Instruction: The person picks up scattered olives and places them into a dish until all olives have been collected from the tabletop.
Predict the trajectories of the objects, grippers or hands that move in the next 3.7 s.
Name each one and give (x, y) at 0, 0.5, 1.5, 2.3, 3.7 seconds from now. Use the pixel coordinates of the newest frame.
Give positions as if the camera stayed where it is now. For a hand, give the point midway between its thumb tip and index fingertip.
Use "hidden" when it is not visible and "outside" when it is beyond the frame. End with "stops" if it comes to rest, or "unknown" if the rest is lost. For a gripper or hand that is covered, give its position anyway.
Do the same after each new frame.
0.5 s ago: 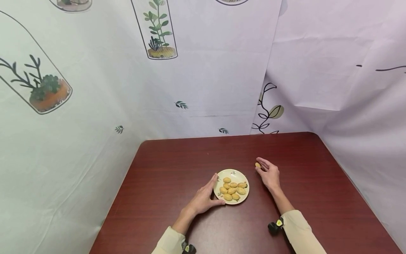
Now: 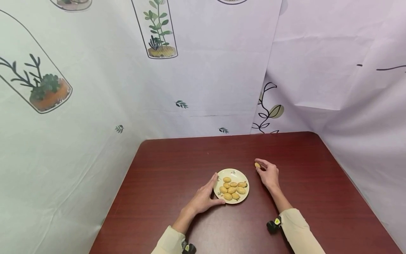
yellow olive: (258, 165) (257, 166) (251, 169) (238, 176) hidden
right hand: (255, 165) (255, 165) (249, 169) (235, 177) unknown

